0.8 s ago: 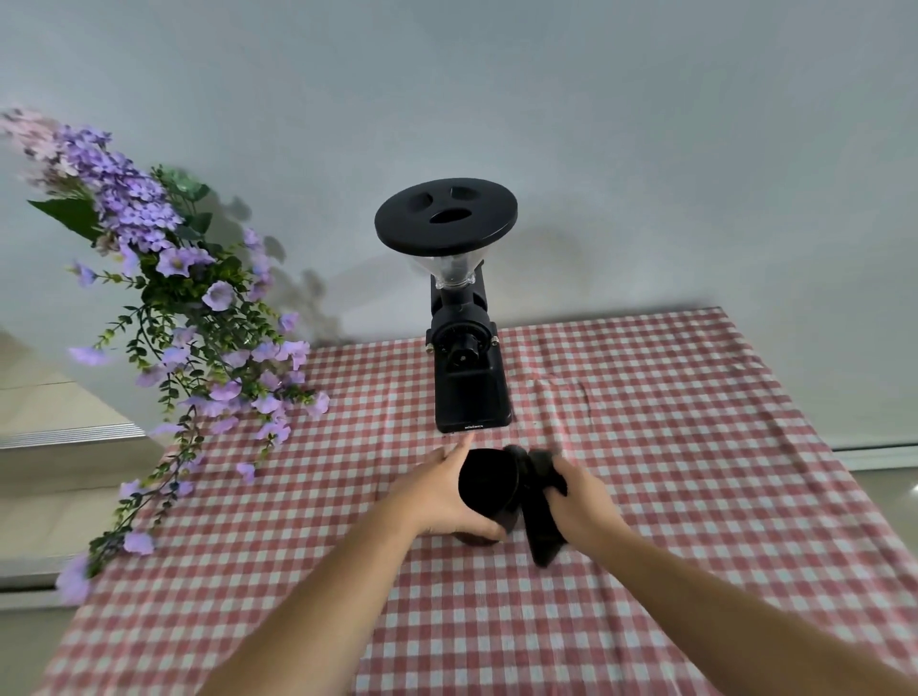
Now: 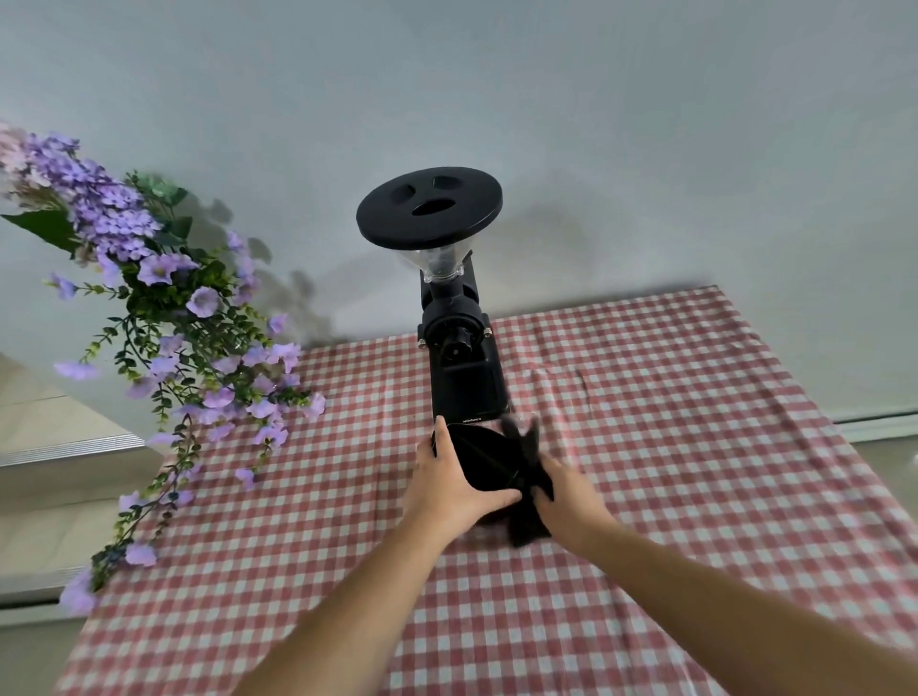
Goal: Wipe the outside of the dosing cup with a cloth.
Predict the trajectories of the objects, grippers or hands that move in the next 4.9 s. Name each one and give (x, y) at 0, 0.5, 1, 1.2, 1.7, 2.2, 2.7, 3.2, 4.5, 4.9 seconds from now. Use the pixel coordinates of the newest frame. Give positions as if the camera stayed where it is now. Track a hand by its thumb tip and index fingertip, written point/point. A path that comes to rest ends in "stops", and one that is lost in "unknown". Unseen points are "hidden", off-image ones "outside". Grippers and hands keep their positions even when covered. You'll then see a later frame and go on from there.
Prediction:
black dosing cup: (483, 471) (483, 469) (483, 471) (475, 473) (478, 474) (459, 483) (460, 478) (466, 473) (473, 478) (476, 474)
dark cloth: (528, 488) (543, 509) (554, 498) (520, 457) (526, 484) (466, 433) (459, 451) (474, 494) (506, 459) (511, 540)
left hand: (519, 493)/(438, 409) (516, 495)/(449, 409) (505, 514)/(459, 414) (467, 523)/(453, 408) (465, 530)/(461, 409) (477, 517)/(438, 427) (480, 517)/(437, 434) (482, 501)/(438, 426) (475, 513)/(437, 421) (469, 508)/(437, 422)
right hand: (534, 487)/(521, 464) (550, 488)/(533, 483) (563, 474)/(539, 468) (535, 453)/(514, 444) (539, 470)/(522, 470) (488, 466)/(465, 428) (479, 460)/(465, 442) (491, 498)/(449, 486) (522, 476)/(491, 445) (519, 519)/(477, 498)

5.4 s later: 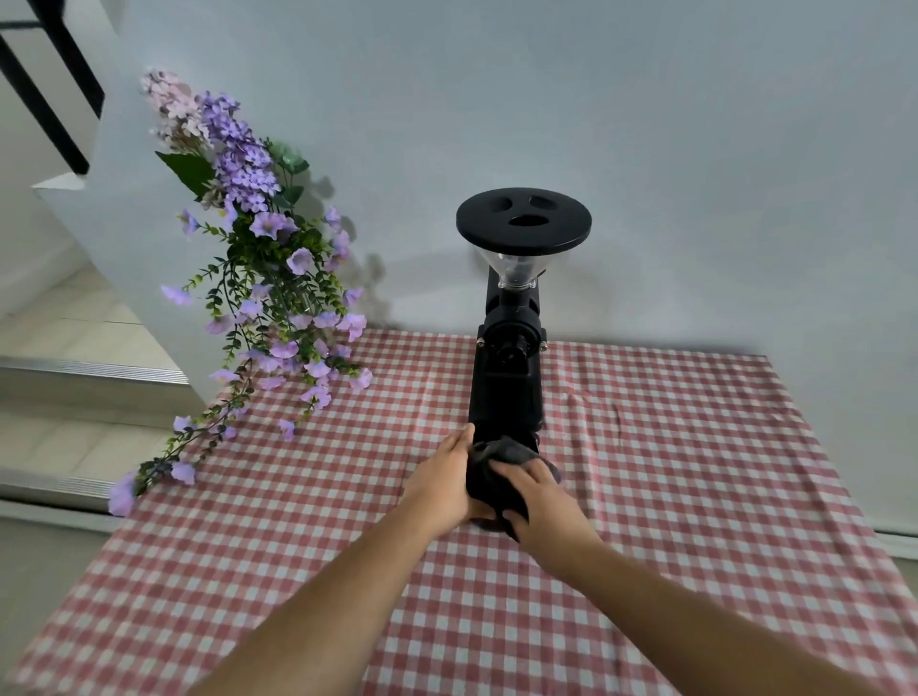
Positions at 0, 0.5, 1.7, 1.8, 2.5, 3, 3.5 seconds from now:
black dosing cup: (501, 479) (494, 477) (502, 475) (500, 475) (500, 473) (497, 473) (506, 439)
dark cloth: (503, 474) (509, 474) (565, 542) (589, 522) (584, 528) stops
left hand: (499, 506)/(476, 418) (497, 507)/(476, 420) (497, 509)/(477, 417) (492, 510)/(481, 418) (484, 503)/(471, 418) (458, 495)/(454, 479) (463, 436)/(468, 420)
right hand: (507, 501)/(493, 453) (513, 463)/(501, 431) (555, 514)/(538, 509) (580, 490)/(565, 482) (568, 466)/(572, 456) (546, 451)/(521, 432) (559, 431)/(543, 411)

